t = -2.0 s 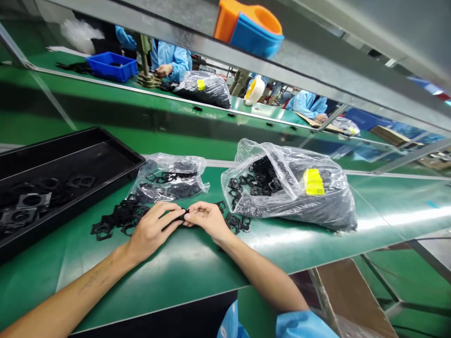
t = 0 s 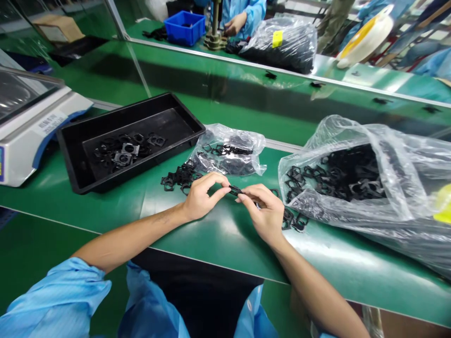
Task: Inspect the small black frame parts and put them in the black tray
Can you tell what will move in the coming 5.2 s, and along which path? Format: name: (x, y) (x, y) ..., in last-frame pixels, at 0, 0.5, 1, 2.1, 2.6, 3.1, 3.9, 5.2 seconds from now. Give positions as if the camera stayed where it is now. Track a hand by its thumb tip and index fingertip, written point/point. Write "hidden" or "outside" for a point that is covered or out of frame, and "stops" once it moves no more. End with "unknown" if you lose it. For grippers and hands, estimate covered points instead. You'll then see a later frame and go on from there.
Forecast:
left hand: (230, 187)/(227, 187) (231, 189)/(230, 191) (228, 187)/(233, 187) (234, 198)/(239, 198) (232, 194)/(235, 193) (233, 189)/(230, 186) (234, 193)/(234, 190) (235, 191)/(231, 191)
right hand: (240, 193)/(239, 195) (240, 191)/(244, 197) (236, 195)/(240, 185) (243, 194)/(238, 194) (239, 196)/(238, 196) (239, 193)/(239, 193) (238, 191)/(240, 200) (239, 190)/(240, 198)

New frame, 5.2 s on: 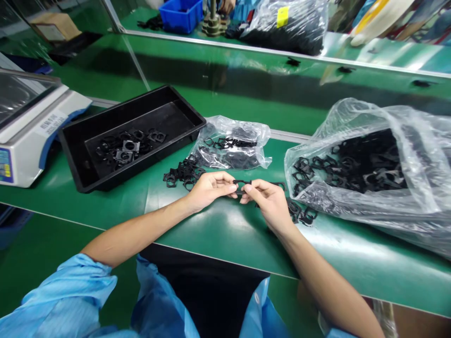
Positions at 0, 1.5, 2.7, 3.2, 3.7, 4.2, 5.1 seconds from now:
right hand: (242, 184)/(244, 193) (233, 198)/(242, 194) (235, 199)/(239, 195) (237, 195)/(237, 190) (240, 191)/(239, 182) (245, 184)/(242, 184) (237, 192)/(238, 187)

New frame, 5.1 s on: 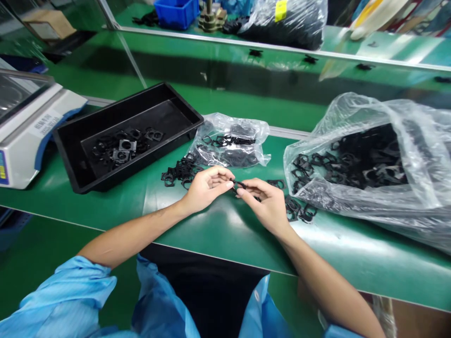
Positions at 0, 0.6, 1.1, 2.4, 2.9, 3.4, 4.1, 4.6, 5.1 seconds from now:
left hand: (235, 182)/(232, 180) (237, 185)/(236, 184) (240, 186)/(235, 191) (238, 189)/(235, 190) (238, 188)/(235, 183) (237, 184)/(234, 182) (234, 183)/(230, 178) (234, 184)/(231, 180) (232, 180)/(228, 176)
right hand: (236, 190)/(237, 185) (239, 187)/(241, 190) (237, 187)/(240, 194) (240, 185)/(238, 192) (243, 182)/(241, 188) (239, 186)/(243, 184) (237, 193)/(239, 183) (240, 189)/(238, 182) (240, 189)/(242, 175)

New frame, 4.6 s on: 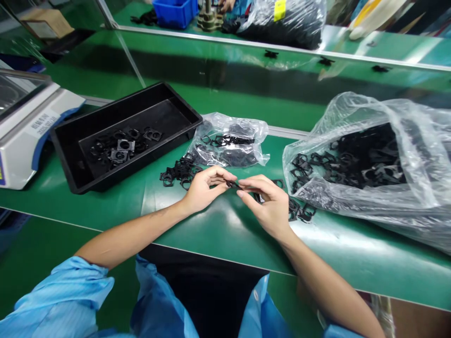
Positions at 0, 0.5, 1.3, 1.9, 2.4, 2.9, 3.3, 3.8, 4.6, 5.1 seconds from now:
small black plastic frame: (233, 185) (234, 179) (236, 183) (238, 183) (123, 135) hidden hidden hidden hidden hidden
small black plastic frame: hidden hidden hidden hidden hidden hidden (263, 192) (231, 211) (240, 185) (235, 187)
thin black frame insert: hidden hidden hidden hidden hidden hidden (206, 178) (227, 179) (235, 182) (231, 185)
left hand: (233, 183)/(230, 179) (231, 180)/(226, 176) (232, 182)/(229, 180) (233, 182)/(232, 179) (115, 134)/(120, 129) (201, 178)/(212, 182) (205, 180)/(214, 173) (234, 180)/(235, 177) (231, 183)/(230, 184) (230, 182)/(229, 179)
right hand: (238, 189)/(236, 182) (238, 188)/(240, 175) (241, 185)/(239, 181) (241, 183)/(242, 180) (261, 183)/(258, 179) (264, 189)/(259, 190) (257, 189)/(246, 183) (236, 205)/(228, 202) (243, 184)/(237, 182) (242, 188)/(237, 188)

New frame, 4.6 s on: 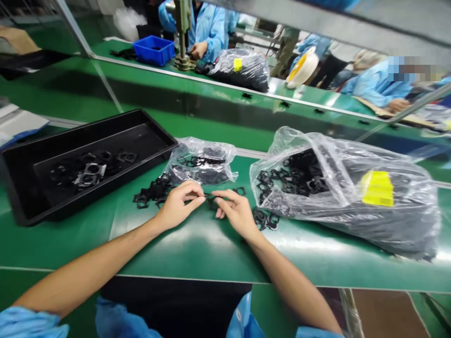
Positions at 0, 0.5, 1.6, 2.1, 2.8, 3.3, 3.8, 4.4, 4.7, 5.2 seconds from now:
small black plastic frame: (211, 198) (207, 201) (209, 202) (207, 215) (209, 207) (210, 200) stops
thin black frame insert: (206, 196) (204, 199) (207, 200) (206, 214) (198, 199) (205, 196) (206, 197) (208, 200) stops
left hand: (203, 198)/(202, 199) (202, 196)/(202, 194) (213, 205)/(209, 211) unknown
right hand: (213, 197)/(209, 196) (213, 201)/(209, 202) (221, 204)/(211, 195) (207, 213)/(207, 211) (211, 205)/(216, 206) (211, 195)/(217, 197) (211, 195)/(217, 197) (210, 197)/(214, 199) stops

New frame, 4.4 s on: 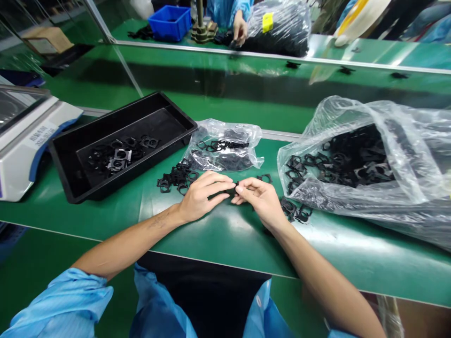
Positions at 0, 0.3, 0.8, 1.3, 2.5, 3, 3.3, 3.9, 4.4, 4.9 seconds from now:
left hand: (229, 193)/(236, 186) (229, 192)/(235, 186) (229, 194)/(235, 186) (229, 193)/(235, 187) (225, 186)/(228, 186) (225, 188)/(225, 188) (225, 188)/(226, 188) (224, 188)/(224, 189) (222, 186)/(223, 186) (223, 184)/(226, 184)

